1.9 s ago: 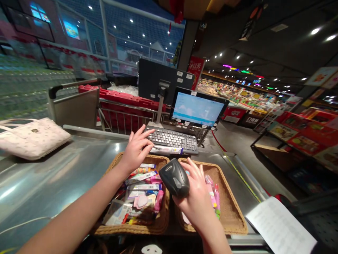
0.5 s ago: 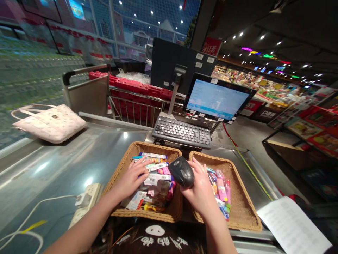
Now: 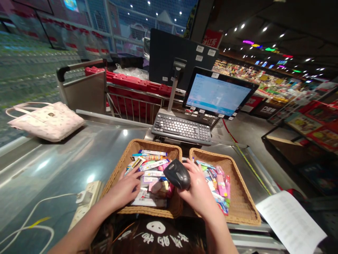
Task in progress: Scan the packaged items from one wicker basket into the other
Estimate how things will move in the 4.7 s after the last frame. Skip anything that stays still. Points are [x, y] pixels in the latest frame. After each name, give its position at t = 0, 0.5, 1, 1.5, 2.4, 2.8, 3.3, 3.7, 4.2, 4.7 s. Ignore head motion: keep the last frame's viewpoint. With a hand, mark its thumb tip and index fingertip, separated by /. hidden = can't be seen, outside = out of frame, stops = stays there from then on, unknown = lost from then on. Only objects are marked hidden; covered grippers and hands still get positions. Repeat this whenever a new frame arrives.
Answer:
black handheld barcode scanner: [177, 174] [202, 179] [250, 182] [254, 180] [257, 179] [251, 174] [221, 173] [209, 174] [202, 174] [195, 173]
long white and purple candy packet: hidden hidden [202, 165] [202, 165] [218, 163] [217, 146] [192, 139] [181, 137] [175, 138] [167, 146]
left hand: [140, 188]/[137, 194] [173, 172]/[174, 169] [214, 182]/[213, 184] [222, 191]/[228, 190] [216, 159]/[211, 165] [210, 145]/[204, 151] [181, 139]/[178, 146] [166, 137]/[165, 144] [161, 138]/[160, 145] [153, 146]/[152, 153]
right hand: [182, 187]/[175, 171] [206, 191]/[201, 175] [249, 193]/[249, 177] [253, 191]/[253, 177] [253, 187]/[259, 173] [249, 183]/[252, 165] [224, 185]/[220, 166] [210, 186]/[207, 166] [204, 187]/[201, 166] [197, 186]/[194, 167]

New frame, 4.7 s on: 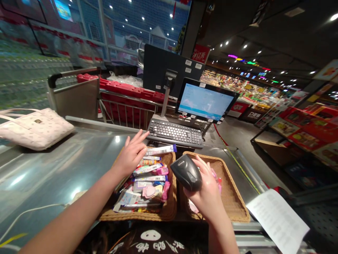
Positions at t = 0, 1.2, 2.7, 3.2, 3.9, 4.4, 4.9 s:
black handheld barcode scanner: [186, 173] [173, 169] [239, 183] [241, 180] [241, 177] [234, 174] [218, 166]
long white and purple candy packet: [160, 150] [123, 180] [129, 178] stops
round red candy container: [194, 200] [194, 200] [194, 200] [194, 200] [206, 178] [208, 156] [196, 142]
left hand: [146, 149]/[145, 156] [115, 189]/[113, 198] [199, 183]/[200, 184] [193, 195]/[197, 194] [207, 174]/[206, 175] [206, 153]/[204, 153] [191, 138]/[189, 139]
right hand: [188, 185]/[185, 167] [174, 182]/[171, 166] [238, 192]/[238, 177] [241, 191]/[240, 175] [240, 188]/[240, 172] [234, 185]/[233, 168] [219, 175]/[217, 160]

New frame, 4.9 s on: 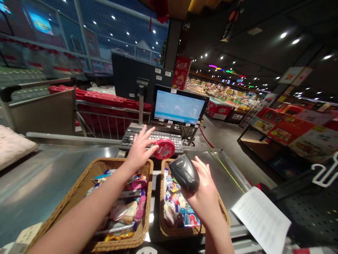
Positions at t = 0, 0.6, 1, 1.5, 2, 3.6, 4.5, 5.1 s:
black handheld barcode scanner: [184, 173] [154, 168] [148, 175] [141, 180] [134, 185] [206, 183] [208, 181] [207, 175]
round red candy container: [164, 149] [144, 143] [135, 148] [127, 175] [110, 225] hidden hidden hidden
small pink and cream candy pack: [170, 214] [170, 214] [170, 214] [170, 214] [170, 214] [170, 214] [178, 188] [185, 166]
left hand: [158, 146]/[158, 147] [134, 140]/[136, 141] [124, 145]/[126, 145] [117, 171]/[119, 173] [108, 216]/[105, 219] unknown
right hand: [186, 183]/[182, 167] [157, 181]/[153, 165] [151, 188]/[147, 170] [142, 194]/[139, 178] [136, 200]/[134, 181] [207, 197]/[206, 181] [209, 193]/[207, 178] [208, 187]/[208, 169]

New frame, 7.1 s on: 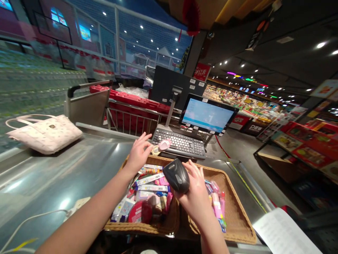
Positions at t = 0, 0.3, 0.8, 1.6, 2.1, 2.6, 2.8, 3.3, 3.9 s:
black handheld barcode scanner: [176, 176] [171, 175] [161, 173] [169, 174] [223, 181] [243, 190] [245, 188] [245, 184] [245, 182]
small pink and cream candy pack: [161, 147] [151, 152] [139, 158] [132, 167] stops
flat colorful cartoon packet: hidden hidden hidden hidden hidden hidden [205, 200] [205, 200] [209, 191]
left hand: [152, 146]/[152, 150] [143, 152]/[143, 156] [131, 158]/[132, 163] [130, 162]/[131, 158] [169, 165]/[169, 163] [201, 192]/[198, 185] [201, 195]/[197, 188] [200, 199]/[194, 189] [201, 194]/[199, 187]
right hand: [180, 188]/[177, 170] [175, 186]/[171, 170] [165, 184]/[162, 169] [171, 186]/[169, 171] [222, 192]/[222, 176] [243, 199]/[244, 185] [245, 197]/[247, 183] [245, 193]/[246, 179] [244, 190]/[244, 177]

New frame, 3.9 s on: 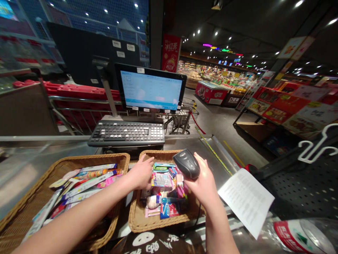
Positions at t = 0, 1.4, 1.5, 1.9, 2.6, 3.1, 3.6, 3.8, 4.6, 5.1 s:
black handheld barcode scanner: [186, 164] [152, 170] [146, 171] [130, 177] [112, 181] [106, 183] [114, 184] [128, 181] [186, 188] [196, 184]
flat colorful cartoon packet: [161, 180] [120, 147] [113, 147] [94, 149] [77, 158] [79, 168] [89, 169] [87, 170] stops
left hand: [150, 187]/[151, 178] [92, 157]/[95, 147] [86, 157]/[89, 146] [66, 160]/[67, 146] [47, 170]/[53, 157] [54, 180]/[63, 164] [63, 176]/[71, 168] [75, 171]/[81, 164] [158, 188]/[160, 188] [160, 192]/[163, 188]
right hand: [184, 174]/[187, 158] [158, 185]/[149, 166] [153, 187]/[143, 169] [135, 192]/[126, 172] [116, 197]/[109, 177] [109, 198]/[103, 178] [116, 199]/[112, 178] [130, 197]/[129, 176] [184, 200]/[188, 180] [196, 198]/[199, 178]

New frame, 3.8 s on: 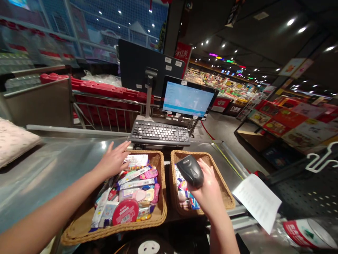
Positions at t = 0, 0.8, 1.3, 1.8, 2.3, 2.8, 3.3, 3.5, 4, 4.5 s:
black handheld barcode scanner: [190, 171] [231, 180] [236, 178] [237, 177] [232, 173] [211, 165] [178, 164] [171, 166] [164, 173] [162, 174]
small pink and cream candy pack: hidden [192, 184] [192, 184] [194, 183] [194, 167] [190, 143] [167, 137] [161, 137] [155, 138] [151, 138]
left hand: [129, 160]/[131, 156] [190, 182]/[191, 183] [187, 186]/[189, 184] [195, 182]/[194, 176] [196, 161]/[195, 165] [183, 137]/[182, 142] [157, 132]/[157, 137] [149, 132]/[150, 137] [142, 134]/[144, 137] [138, 134]/[140, 138]
right hand: [193, 182]/[190, 167] [230, 189]/[232, 174] [238, 189]/[238, 173] [238, 187]/[238, 173] [231, 181]/[234, 168] [212, 174]/[214, 157] [182, 174]/[180, 159] [177, 178]/[174, 160] [169, 184]/[166, 166] [168, 186]/[163, 168]

